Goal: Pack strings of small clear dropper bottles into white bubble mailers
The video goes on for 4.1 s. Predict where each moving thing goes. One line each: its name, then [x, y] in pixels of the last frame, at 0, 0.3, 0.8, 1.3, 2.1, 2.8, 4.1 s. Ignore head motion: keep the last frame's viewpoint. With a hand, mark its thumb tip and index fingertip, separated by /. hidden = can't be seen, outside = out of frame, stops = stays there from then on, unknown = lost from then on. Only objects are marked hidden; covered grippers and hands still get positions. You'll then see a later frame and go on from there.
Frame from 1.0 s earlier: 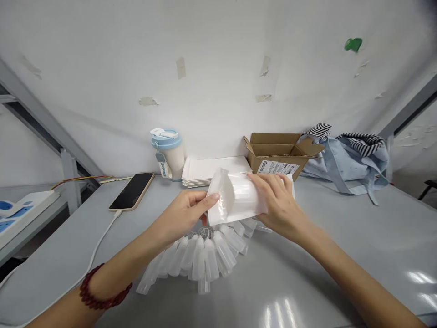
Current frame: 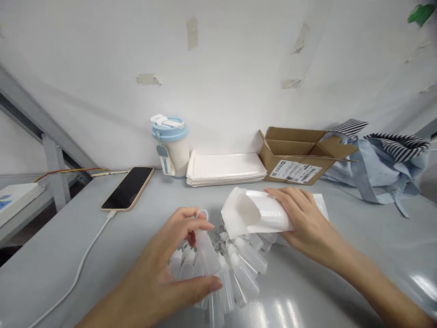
white bubble mailer: [272, 211] [268, 223] [264, 204] [269, 194] [260, 228] [284, 184] [267, 199]
small clear dropper bottle: [206, 250] [214, 229] hidden hidden hidden hidden hidden
small clear dropper bottle: hidden hidden hidden [221, 276] [213, 233] hidden hidden
left hand: [213, 269]/[209, 230] [197, 236]/[197, 240] [204, 251]/[221, 235] [215, 307]/[230, 254] [200, 242]/[208, 234] [219, 269]/[233, 251] unknown
right hand: [280, 216]/[264, 194] [280, 226]/[258, 202] [277, 216]/[271, 189] [280, 206]/[279, 179] [278, 231]/[257, 206] [289, 198]/[290, 178] [287, 210]/[281, 190]

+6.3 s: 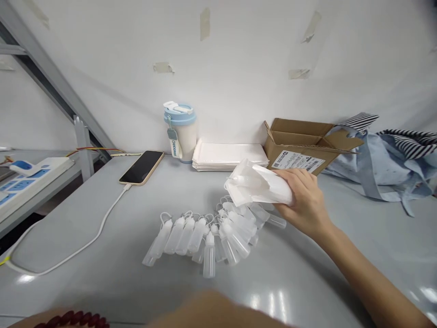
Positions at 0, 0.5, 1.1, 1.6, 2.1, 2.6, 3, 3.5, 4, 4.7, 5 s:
white bubble mailer: [261, 186] [264, 184] [268, 185] [266, 193] [263, 196] [263, 198] [256, 212] [274, 178] [282, 193] [258, 213] [257, 217]
small clear dropper bottle: [238, 241] [238, 241] [238, 241] [243, 239] [210, 182] [217, 193] [231, 213] hidden hidden hidden hidden
right hand: [276, 193]/[272, 176] [278, 195]/[271, 176] [279, 196]/[271, 173] [278, 201]/[267, 178] [280, 203]/[266, 179] [278, 204]/[264, 181] [270, 216]/[253, 193] [284, 190]/[280, 170] [291, 196]/[288, 169] [261, 220]/[244, 205] [266, 210]/[249, 204]

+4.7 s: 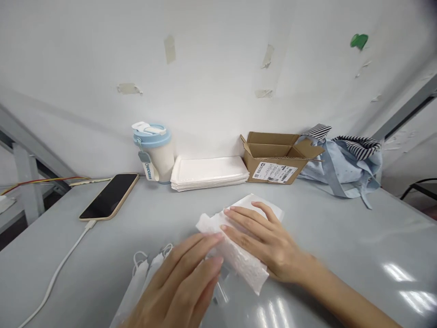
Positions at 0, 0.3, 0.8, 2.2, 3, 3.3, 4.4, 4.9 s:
white bubble mailer: [240, 239] [242, 241] [241, 246] [303, 203] [289, 205] [295, 202] stops
white bubble mailer: [210, 169] [210, 169] [210, 169] [210, 169] [215, 169] [210, 167] [239, 227] [244, 206]
left hand: [205, 274]/[219, 262] [195, 272]/[218, 257] [190, 271]/[212, 253] [250, 213]/[246, 209] [215, 179]/[214, 172] [215, 181]/[215, 173] [197, 242]/[210, 230] [157, 235]/[148, 246]
right hand: [244, 247]/[225, 232] [248, 233]/[231, 229] [256, 223]/[239, 216] [270, 219]/[268, 190] [270, 190]/[273, 182] [263, 187]/[265, 182] [258, 231]/[239, 199] [262, 211]/[252, 191]

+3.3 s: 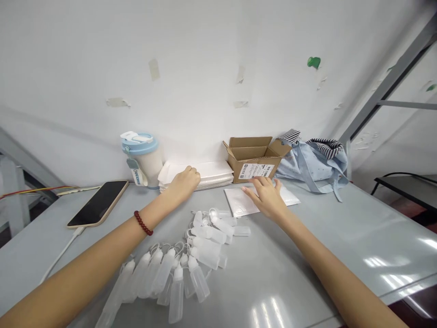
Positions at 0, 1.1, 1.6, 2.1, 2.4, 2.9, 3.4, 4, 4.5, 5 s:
white bubble mailer: [197, 171] [210, 218] [218, 202] [199, 224] [204, 235] [204, 236] [218, 205] [221, 198] [218, 202] [214, 213]
small clear dropper bottle: [164, 271] [164, 271] [164, 271] [164, 271] [164, 271] [164, 271] [164, 271] [162, 269] [163, 242] [164, 219]
left hand: [202, 184]/[202, 177] [177, 235]/[191, 226] [143, 234]/[135, 245] [159, 226]/[178, 214] [178, 244]/[190, 233] [188, 253]/[187, 260] [164, 227]/[164, 241] [158, 296]/[180, 248] [162, 238]/[169, 232] [157, 221]/[154, 213]
right hand: [244, 187]/[247, 183] [237, 226]/[217, 197] [240, 208]/[230, 190] [234, 227]/[218, 195] [225, 244]/[207, 211] [227, 237]/[210, 213] [240, 206]/[232, 192] [236, 211]/[231, 189] [234, 214]/[228, 194] [231, 222]/[222, 203]

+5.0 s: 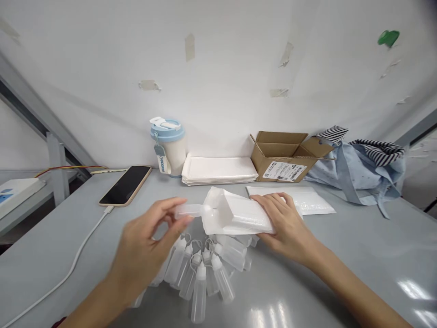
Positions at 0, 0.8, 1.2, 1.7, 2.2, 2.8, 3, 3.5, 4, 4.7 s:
white bubble mailer: [246, 213] [246, 213] [244, 225] [246, 204] [244, 208] [243, 217] [246, 218] [245, 223] [247, 224] [246, 219]
small clear dropper bottle: [175, 262] [175, 262] [175, 262] [175, 262] [182, 260] [183, 220] [196, 211] [195, 225] [205, 224] hidden
left hand: [187, 213]/[182, 204] [190, 229]/[213, 214] [189, 235]/[216, 226] [188, 257]/[193, 237] [179, 274]/[197, 243] [190, 226]/[191, 208] [199, 227]/[198, 220] [197, 229]/[194, 207] [192, 220]/[207, 208] [194, 226]/[199, 228]

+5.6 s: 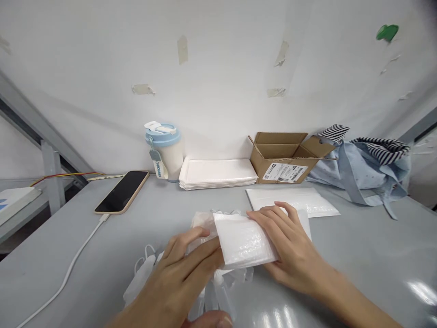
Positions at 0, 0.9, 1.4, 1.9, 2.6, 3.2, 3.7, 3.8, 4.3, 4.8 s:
white bubble mailer: [249, 239] [252, 210] [251, 214] [248, 226] [251, 244] [252, 241] [245, 241] [241, 241] [248, 238] [252, 240]
small clear dropper bottle: [154, 284] [154, 284] [160, 273] hidden hidden hidden hidden hidden hidden hidden
left hand: [227, 313]/[235, 249] [162, 293]/[186, 252] [154, 280]/[180, 250] unknown
right hand: [260, 241]/[247, 218] [267, 216]/[255, 200] [268, 219]/[254, 201] [267, 229]/[248, 209] [262, 249]/[240, 224] [260, 241]/[242, 220] [263, 230]/[250, 206] [267, 231]/[249, 211] [259, 238]/[238, 234] [257, 251]/[235, 246]

